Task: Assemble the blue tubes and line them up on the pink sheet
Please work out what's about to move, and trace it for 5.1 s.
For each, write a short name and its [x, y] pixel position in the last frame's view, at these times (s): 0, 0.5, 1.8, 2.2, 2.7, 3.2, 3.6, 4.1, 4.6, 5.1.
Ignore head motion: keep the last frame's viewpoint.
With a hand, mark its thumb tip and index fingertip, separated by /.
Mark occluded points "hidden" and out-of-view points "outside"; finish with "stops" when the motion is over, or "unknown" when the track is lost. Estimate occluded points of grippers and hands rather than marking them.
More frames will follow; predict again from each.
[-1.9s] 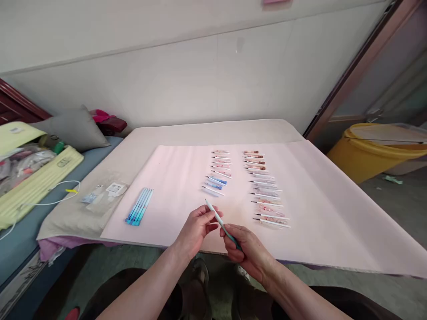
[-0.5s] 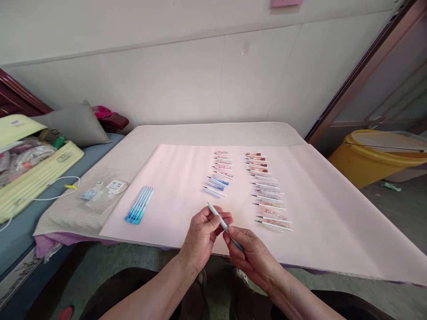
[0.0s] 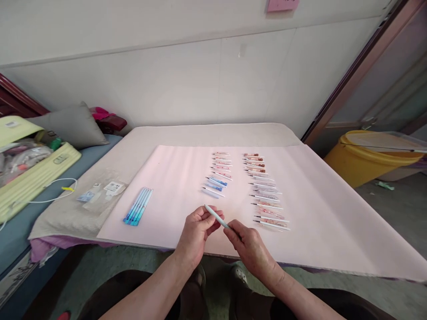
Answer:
light blue pen with teal end: [221, 220] [222, 224] [220, 221] [224, 217] [221, 226] [225, 233] [220, 226] [210, 205] [205, 199] [206, 201]
left hand: [216, 214]/[217, 210] [218, 214]/[217, 216] [201, 205]/[203, 210] [205, 207]/[208, 211] [219, 221]/[218, 221] [231, 232]/[231, 231] [223, 223]/[224, 224] [210, 214]/[206, 210] [207, 209]/[205, 203] [209, 211]/[209, 204]
right hand: [227, 229]/[231, 239] [227, 230]/[228, 235] [239, 230]/[235, 226] [243, 224]/[241, 222] [230, 230]/[230, 233] [229, 226]/[228, 229] [226, 232]/[218, 222] [215, 208]/[210, 199] [211, 202]/[208, 198] [217, 204]/[214, 206]

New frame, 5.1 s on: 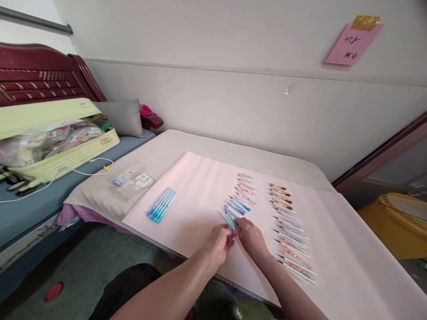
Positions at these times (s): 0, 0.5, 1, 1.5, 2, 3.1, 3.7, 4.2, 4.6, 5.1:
light blue pen with teal end: [166, 206] [166, 206] [166, 206] [166, 206] [170, 212] [251, 246] [250, 247] [248, 252] [244, 242] [253, 248]
left hand: [234, 232]/[233, 225] [235, 231]/[233, 225] [235, 228]/[234, 226] [200, 211]/[188, 197] [192, 209]/[188, 199] [256, 244]/[251, 244] [252, 240]/[248, 236] [251, 239]/[246, 242] [234, 223]/[232, 226] [233, 224]/[231, 227]
right hand: [239, 227]/[235, 227] [245, 235]/[237, 231] [259, 270]/[252, 269] [259, 270]/[252, 272] [261, 271]/[253, 273] [259, 258]/[260, 275] [254, 258]/[262, 276] [253, 261]/[257, 277] [257, 257]/[264, 276] [273, 264]/[270, 261]

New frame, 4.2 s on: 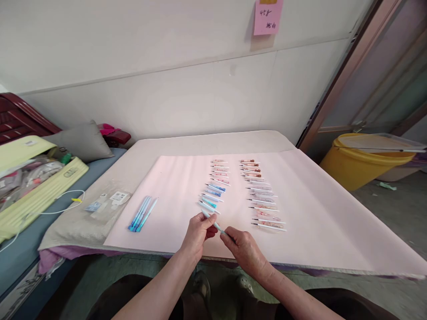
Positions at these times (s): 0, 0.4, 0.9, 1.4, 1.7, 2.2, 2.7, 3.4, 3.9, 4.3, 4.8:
light blue pen with teal end: [217, 227] [212, 220] [219, 222] [220, 223] [220, 228] [226, 236] [218, 230] [209, 219] [207, 213] [201, 213] [201, 213]
left hand: [216, 215]/[216, 219] [203, 207]/[204, 210] [202, 208]/[203, 211] [217, 217]/[218, 220] [222, 225]/[220, 224] [232, 235]/[231, 233] [226, 227]/[225, 228] [204, 212]/[202, 213] [198, 210]/[196, 207] [190, 205]/[188, 200] [156, 212]/[155, 210]
right hand: [224, 233]/[230, 244] [226, 228]/[234, 241] [237, 228]/[236, 227] [234, 223]/[233, 226] [229, 231]/[229, 236] [230, 230]/[228, 232] [227, 235]/[217, 224] [228, 226]/[224, 218] [230, 224]/[227, 222] [229, 224]/[226, 224] [228, 227]/[225, 230]

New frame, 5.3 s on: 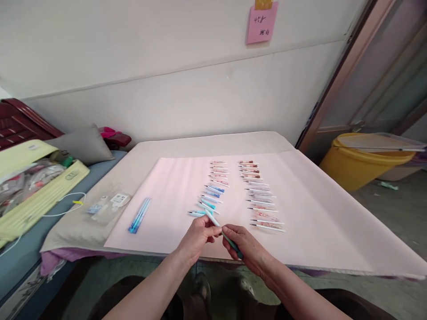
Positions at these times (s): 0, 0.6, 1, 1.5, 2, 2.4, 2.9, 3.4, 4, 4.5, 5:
light blue pen with teal end: [223, 233] [214, 227] [213, 229] [214, 227] [214, 224] [208, 219] [213, 224] stops
left hand: [222, 227]/[221, 225] [213, 217]/[211, 217] [213, 217]/[210, 220] [214, 217]/[213, 219] [213, 216]/[212, 215] [199, 208]/[198, 209] [210, 216]/[210, 218] [199, 212]/[198, 214] [209, 221]/[206, 223] stops
right hand: [224, 225]/[221, 238] [219, 233]/[224, 244] [219, 233]/[222, 247] [223, 234]/[226, 242] [224, 232]/[226, 240] [227, 229]/[222, 231] [229, 227]/[223, 228] [234, 232]/[235, 236] [236, 230]/[238, 233] stops

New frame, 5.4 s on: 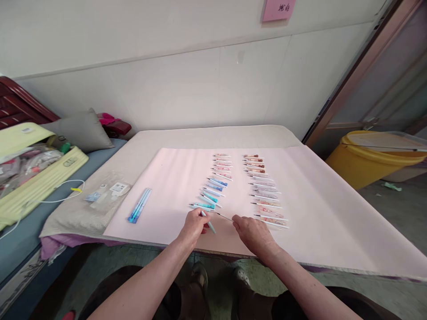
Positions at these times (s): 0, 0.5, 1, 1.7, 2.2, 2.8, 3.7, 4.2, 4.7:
left hand: [212, 214]/[209, 218] [212, 215]/[210, 217] [212, 214]/[209, 217] [210, 212]/[207, 215] [193, 203]/[193, 203] [197, 205]/[197, 204] [200, 207]/[201, 207] [203, 207]/[203, 207] [221, 221]/[217, 221]
right hand: [237, 223]/[238, 226] [236, 223]/[237, 225] [233, 224]/[234, 225] [233, 221]/[234, 225] [232, 221]/[226, 221] [232, 224]/[227, 224] [241, 230]/[228, 220] [237, 221]/[231, 217] [227, 227]/[221, 227]

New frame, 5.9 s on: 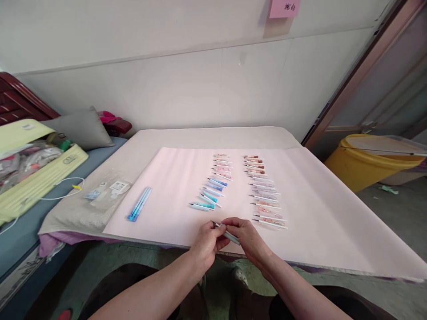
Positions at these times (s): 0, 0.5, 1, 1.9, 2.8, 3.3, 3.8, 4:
light blue pen with teal end: [228, 235] [206, 217] [205, 216] [205, 220] hidden hidden hidden hidden
light blue pen with blue end: [143, 205] [143, 205] [143, 205] [141, 203] [223, 224] [218, 223] stops
left hand: [227, 226]/[225, 226] [205, 210]/[202, 210] [202, 221]/[195, 208] [144, 204]/[145, 201] [213, 210]/[215, 206] [216, 214]/[213, 214] stops
right hand: [227, 227]/[222, 224] [228, 222]/[224, 219] [233, 220]/[229, 216] [232, 220]/[227, 221] [226, 228]/[221, 231] [222, 230]/[226, 241] [223, 228]/[230, 240] [225, 229]/[230, 240]

